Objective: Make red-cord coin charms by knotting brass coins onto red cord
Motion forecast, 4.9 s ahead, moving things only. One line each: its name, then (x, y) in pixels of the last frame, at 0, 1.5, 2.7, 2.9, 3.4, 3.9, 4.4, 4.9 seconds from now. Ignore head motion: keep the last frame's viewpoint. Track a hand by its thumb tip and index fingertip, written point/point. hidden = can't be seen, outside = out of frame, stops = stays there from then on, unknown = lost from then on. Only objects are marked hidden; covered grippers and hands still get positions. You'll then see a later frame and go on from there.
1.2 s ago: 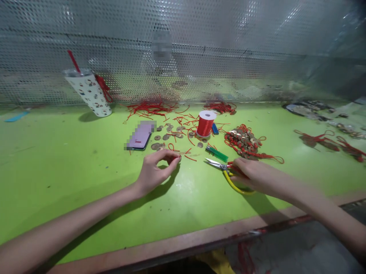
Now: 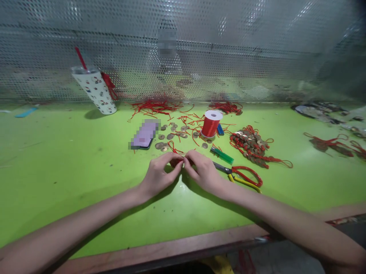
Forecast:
green lighter: (222, 155) (219, 154) (202, 156) (200, 157) (194, 163) stops
right hand: (185, 160)/(185, 165) (217, 155)/(222, 154) (194, 157)/(197, 159) (192, 159)/(194, 159) (188, 168)/(192, 166) stops

